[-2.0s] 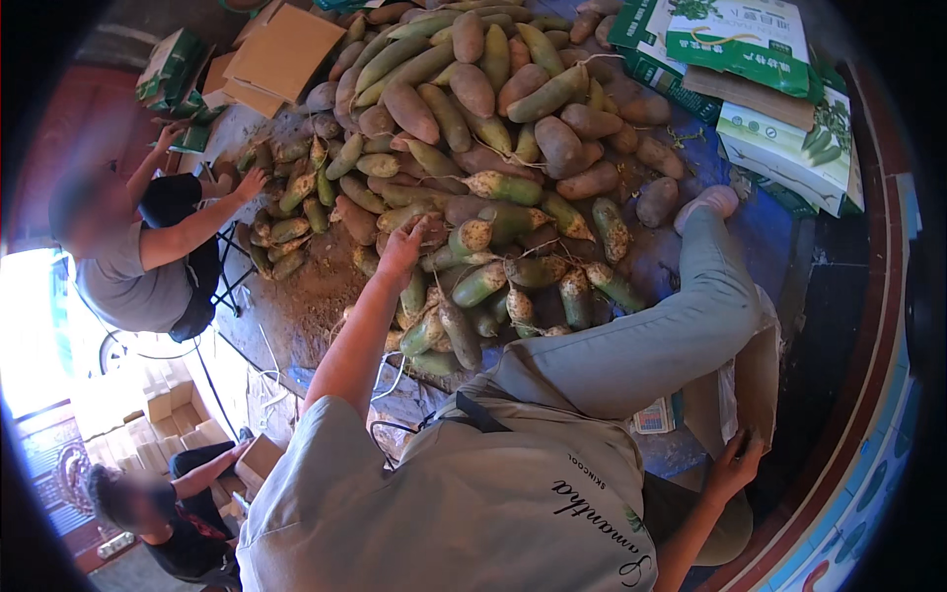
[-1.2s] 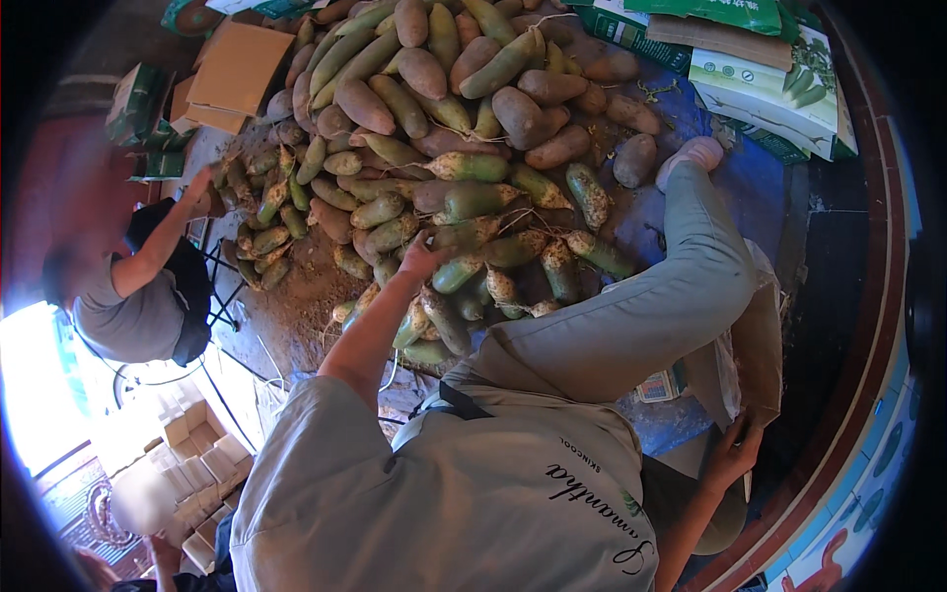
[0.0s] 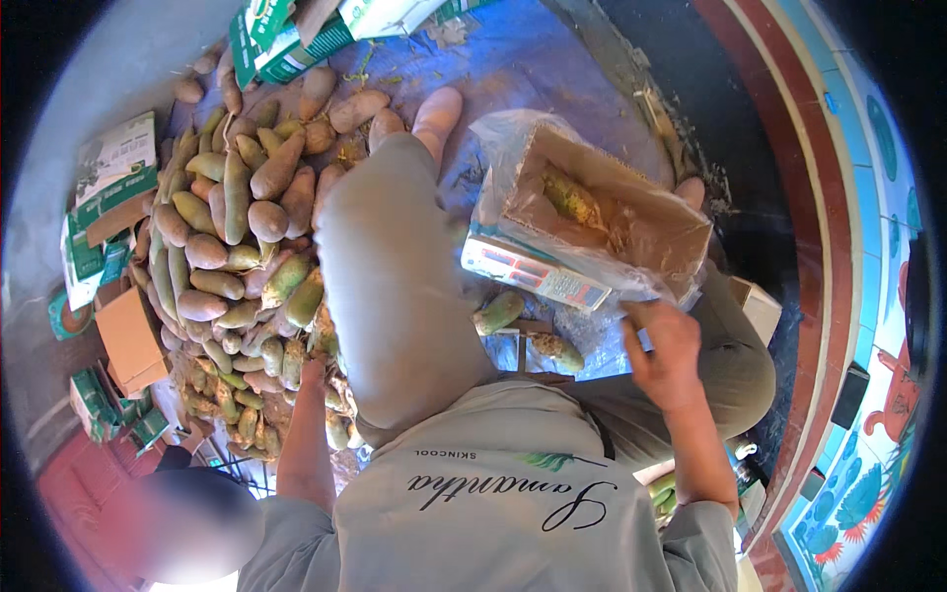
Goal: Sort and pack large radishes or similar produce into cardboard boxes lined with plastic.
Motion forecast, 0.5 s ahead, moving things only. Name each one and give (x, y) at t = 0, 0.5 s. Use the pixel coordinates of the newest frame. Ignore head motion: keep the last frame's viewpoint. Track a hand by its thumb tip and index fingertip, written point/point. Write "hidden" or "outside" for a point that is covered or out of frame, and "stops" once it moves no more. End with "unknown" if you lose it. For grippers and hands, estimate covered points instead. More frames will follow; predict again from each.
left hand: (329, 343)/(327, 343) (358, 279)/(351, 277)
right hand: (632, 325)/(632, 313) (534, 320)/(531, 314)

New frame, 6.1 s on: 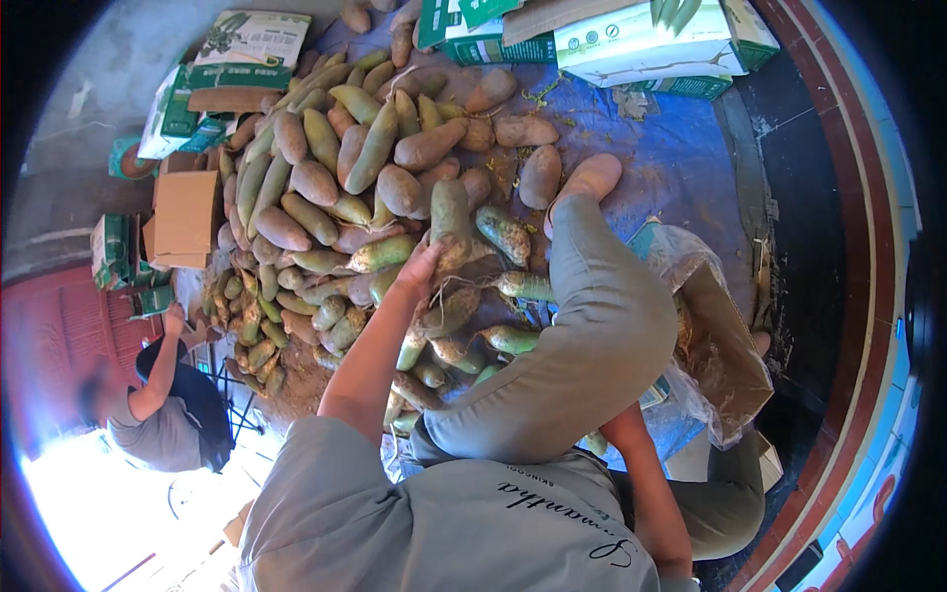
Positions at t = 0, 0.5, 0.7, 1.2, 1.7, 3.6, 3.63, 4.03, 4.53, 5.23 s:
thick dirt-covered green radish: (450, 222) (452, 144) (508, 81) (792, 232) (729, 366) hidden hidden hidden hidden hidden
left hand: (456, 241)/(452, 230) (466, 206)/(452, 132) (491, 163)/(519, 86) (755, 105)/(774, 116) (640, 363)/(675, 338) (640, 303)/(629, 291) (594, 288)/(580, 278) (432, 299)/(421, 289) (433, 345)/(422, 325) (394, 319)/(368, 309)

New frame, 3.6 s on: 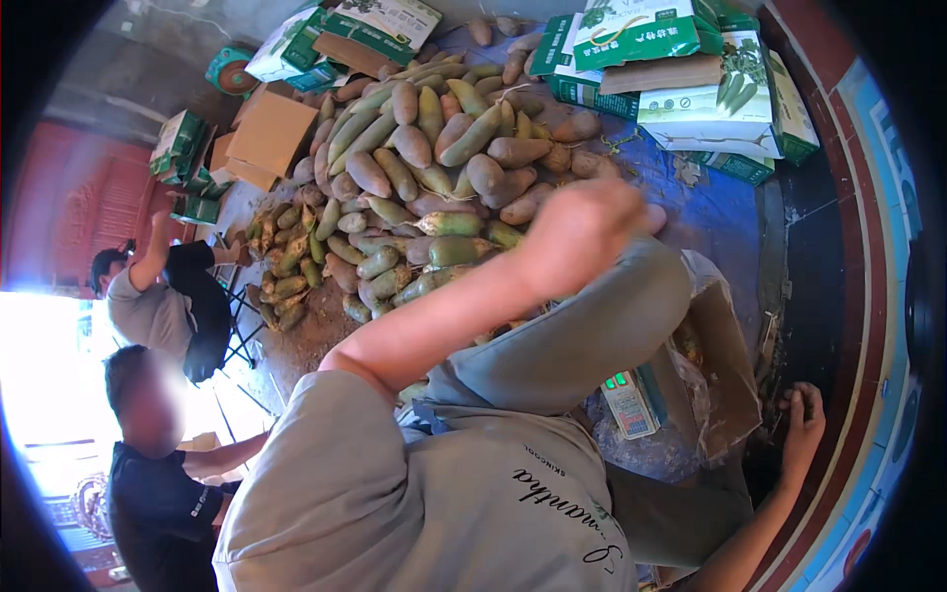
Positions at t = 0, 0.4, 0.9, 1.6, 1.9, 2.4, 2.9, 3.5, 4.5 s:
green radish with muddy root end: hidden hidden (444, 279) (446, 278) (479, 261) (529, 247) stops
left hand: (644, 233)/(636, 225) (491, 260)/(484, 251) (465, 318)/(460, 300) (434, 290)/(411, 276) (445, 259)/(442, 249) (431, 250)/(434, 253) (363, 231)/(369, 227) (378, 294)/(379, 294) (454, 352)/(449, 352)
right hand: (795, 391)/(796, 384) (797, 394)/(795, 386) (796, 409)/(796, 402) (787, 408)/(788, 402) (784, 408)/(784, 404) unknown

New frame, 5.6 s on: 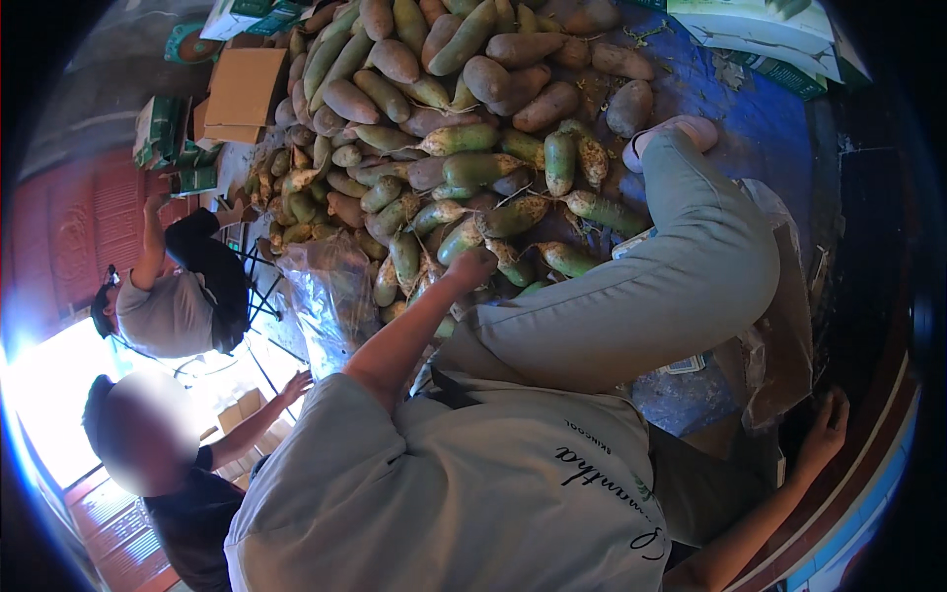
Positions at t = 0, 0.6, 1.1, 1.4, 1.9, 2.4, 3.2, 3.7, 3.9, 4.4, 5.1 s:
dark green mud-speckled radish: (516, 216) (516, 216) (516, 216) (516, 216) (516, 216) (516, 216) (516, 216) (519, 214) (509, 214) (439, 190) (429, 201)
left hand: (500, 262)/(494, 263) (493, 261)/(491, 264) (493, 261)/(492, 264) (492, 258)/(492, 260) (493, 257)/(492, 256) (484, 234)/(478, 227) (503, 217)/(490, 197) (504, 238)/(500, 205) (490, 240)/(483, 207) (434, 225)/(419, 195) (415, 206)/(405, 181)

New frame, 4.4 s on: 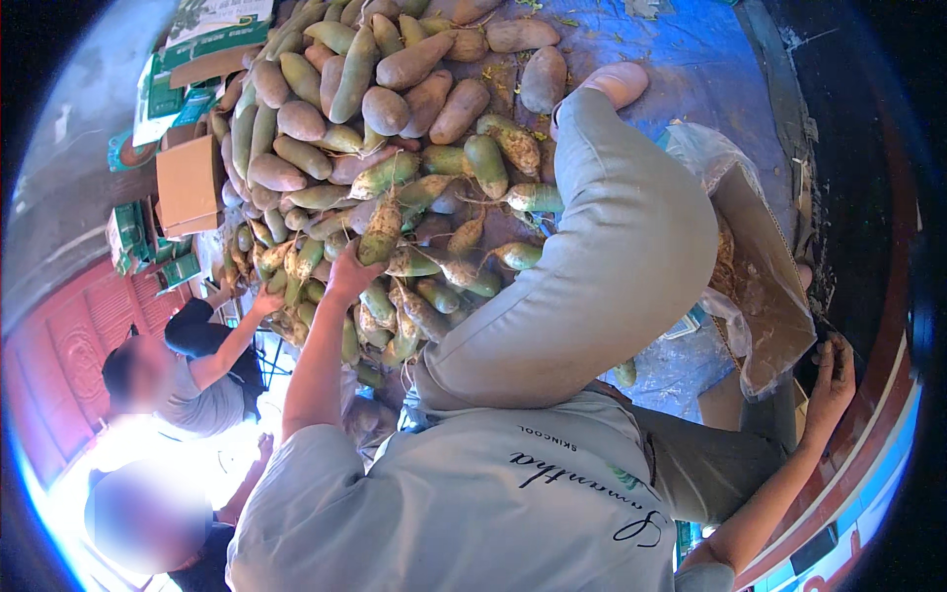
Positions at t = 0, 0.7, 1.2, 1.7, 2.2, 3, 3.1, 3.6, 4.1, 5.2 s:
pale green radish with whitish root end: (410, 263) (410, 263) (399, 255) (390, 247) (381, 240) stops
left hand: (386, 267)/(366, 241) (367, 252)/(350, 231) (378, 242)/(372, 231) (412, 254)/(407, 242) (430, 268)/(423, 258) (424, 279)/(421, 269) (422, 281)/(420, 272) (418, 299)/(410, 294) (409, 315)/(408, 318) (426, 286)/(418, 268)
right hand: (832, 348)/(834, 337) (835, 356)/(840, 346) (838, 382)/(844, 371) (839, 374)/(847, 358) (843, 359)/(847, 341) (845, 358)/(849, 339) (843, 358)/(848, 339) (843, 356)/(846, 338) (844, 353)/(848, 337) (836, 362)/(843, 350)

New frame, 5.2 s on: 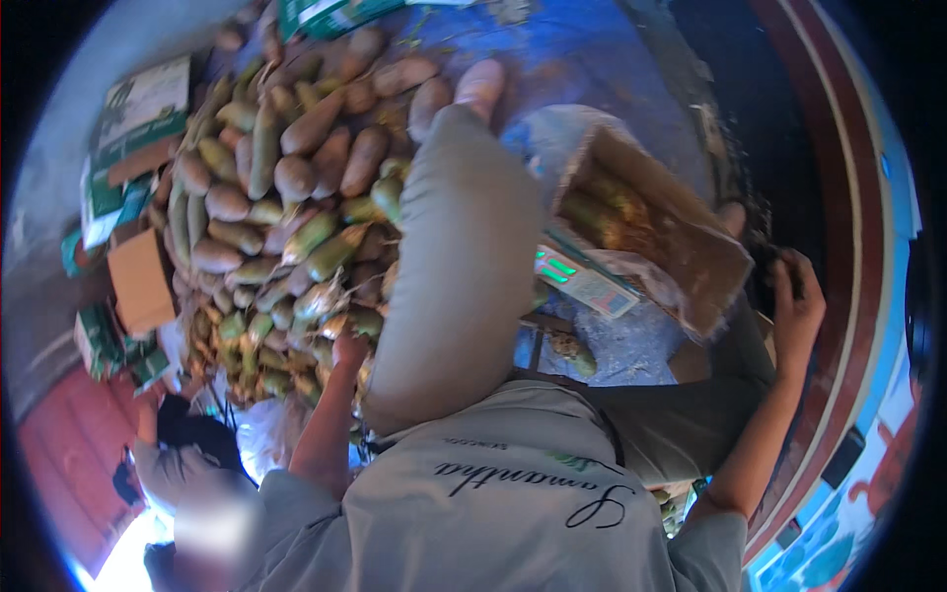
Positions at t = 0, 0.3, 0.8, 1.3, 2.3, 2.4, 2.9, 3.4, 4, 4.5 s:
bright green radish with long taproot: hidden hidden (276, 385) (276, 385) (434, 94) (515, 94) (624, 204) (632, 151) (663, 128) (634, 137)
left hand: (373, 333)/(362, 318) (363, 332)/(350, 319) (369, 345)/(355, 336) (317, 344)/(299, 342) (387, 466)/(387, 427) (519, 443)/(534, 423) (581, 70)/(610, 70) (541, 49)/(555, 66) (571, 6)/(587, 13) (542, 9)/(548, 15)
right hand: (785, 274)/(788, 259) (788, 268)/(791, 253) (802, 268)/(800, 251) (799, 250)/(799, 237) (440, 218)/(420, 131) (551, 223)/(527, 116) (693, 349)/(665, 222) (675, 267)/(713, 156) (749, 197)/(686, 173) (715, 205)/(686, 158)

